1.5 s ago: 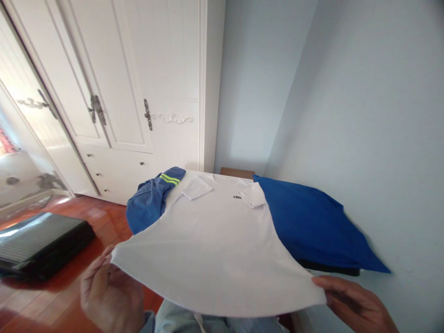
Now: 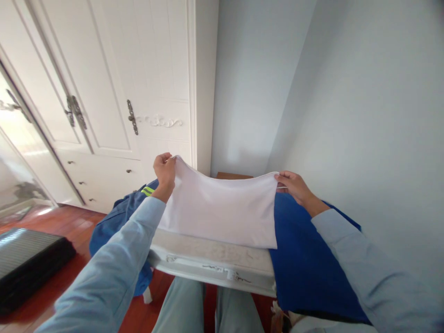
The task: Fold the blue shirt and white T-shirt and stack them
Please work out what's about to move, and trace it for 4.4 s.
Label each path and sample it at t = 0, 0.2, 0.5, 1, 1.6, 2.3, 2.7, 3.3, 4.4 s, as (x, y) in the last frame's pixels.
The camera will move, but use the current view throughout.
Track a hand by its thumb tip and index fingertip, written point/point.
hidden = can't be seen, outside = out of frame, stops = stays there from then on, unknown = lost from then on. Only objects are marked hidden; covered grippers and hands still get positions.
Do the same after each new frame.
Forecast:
left hand: (173, 159)/(170, 155) (179, 159)/(176, 155) (191, 177)/(186, 172) (196, 193)/(196, 187) (189, 211)/(190, 201) (199, 209)/(199, 203) (208, 195)/(204, 189) (199, 194)/(193, 190) (199, 195)/(193, 188)
right hand: (272, 177)/(274, 178) (269, 174)/(272, 174) (260, 185)/(261, 185) (260, 189)/(259, 192) (261, 221)/(264, 209) (260, 214)/(258, 205) (223, 205)/(224, 196) (247, 204)/(247, 196) (218, 198)/(221, 192)

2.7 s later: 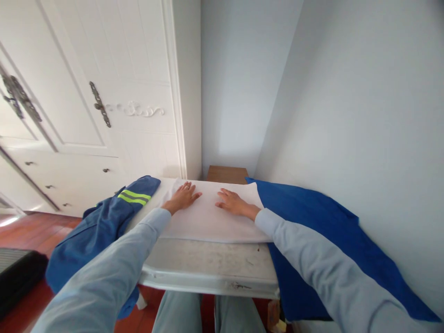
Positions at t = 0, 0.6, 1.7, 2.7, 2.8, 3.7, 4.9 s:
left hand: (199, 195)/(195, 188) (189, 194)/(183, 189) (190, 195)/(182, 188) (189, 195)/(182, 188) (190, 195)/(182, 188) (190, 195)/(182, 188) (187, 196)/(181, 188)
right hand: (217, 204)/(217, 194) (242, 201)/(242, 192) (211, 197)/(214, 190) (223, 192)/(224, 187) stops

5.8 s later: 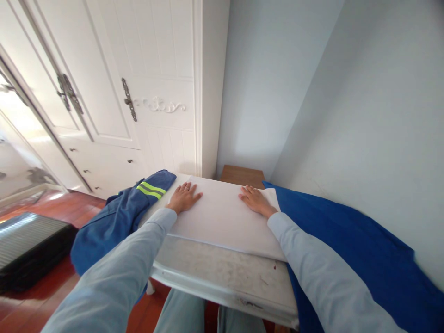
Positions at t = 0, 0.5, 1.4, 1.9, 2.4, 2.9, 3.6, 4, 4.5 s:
left hand: (200, 194)/(196, 185) (201, 194)/(195, 185) (200, 194)/(195, 186) (200, 194)/(195, 186) (217, 214)/(214, 200) (211, 220)/(209, 205) (201, 219)/(200, 204) stops
right hand: (239, 195)/(242, 188) (238, 194)/(240, 188) (242, 195)/(243, 188) (239, 204)/(241, 194) (220, 230)/(222, 212) (228, 231)/(230, 214) (232, 232)/(233, 215) (223, 236)/(223, 220) (217, 245)/(213, 233)

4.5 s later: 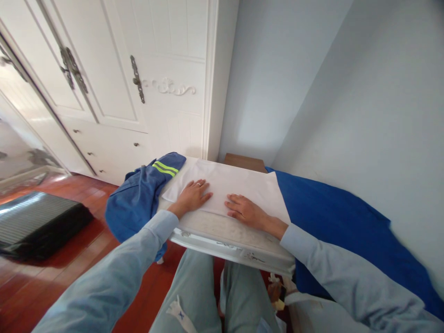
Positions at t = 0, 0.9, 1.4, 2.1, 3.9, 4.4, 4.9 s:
white T-shirt: (223, 190) (223, 190) (223, 190) (221, 189) (240, 209) (245, 211) (261, 209)
left hand: (210, 193)/(210, 185) (225, 211)/(228, 200) (269, 228)/(268, 220) (269, 204)/(270, 210) unknown
right hand: (227, 213)/(223, 205) (245, 249)/(236, 242) (258, 253)/(251, 252) (288, 191)/(272, 201) (274, 185)/(272, 186) (284, 183)/(280, 185) (302, 174)/(298, 177)

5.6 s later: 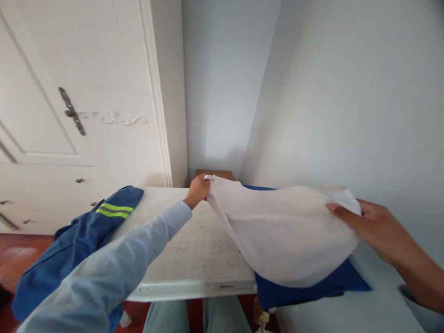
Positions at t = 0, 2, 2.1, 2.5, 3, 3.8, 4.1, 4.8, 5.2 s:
white T-shirt: (288, 231) (286, 230) (285, 230) (286, 225) (285, 228) (290, 233) (287, 236) (279, 239) (279, 239)
right hand: (328, 206)/(328, 211) (341, 249)/(335, 247) (340, 251)/(335, 248) (320, 252)/(326, 248) (313, 266)/(315, 262) (341, 259)/(347, 255) (338, 268)/(345, 264) (296, 226)/(296, 214) (252, 206)/(250, 198)

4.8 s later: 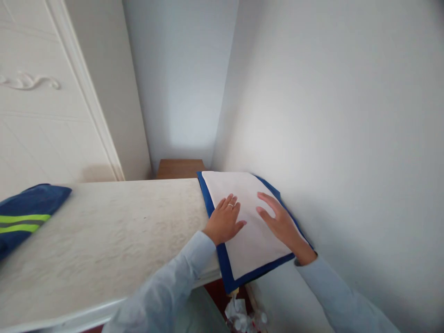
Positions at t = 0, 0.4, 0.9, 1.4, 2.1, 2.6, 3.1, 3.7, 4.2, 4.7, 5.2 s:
left hand: (248, 224)/(245, 212) (243, 230)/(240, 215) (244, 233)/(237, 211) (243, 229)/(232, 209) (242, 229)/(232, 209) (242, 229)/(232, 207) (234, 222)/(226, 208) (234, 226)/(231, 212) (237, 238)/(235, 221) (216, 218)/(220, 228) (173, 202)/(169, 208)
right hand: (258, 208)/(258, 196) (219, 193)/(218, 186) (211, 181)/(209, 176) (210, 178)/(209, 175) (234, 178)/(234, 173) (233, 182)/(232, 180) (225, 212)/(218, 202) (253, 208)/(248, 198) (251, 209)/(248, 198) (252, 208)/(248, 198) (224, 204)/(221, 197)

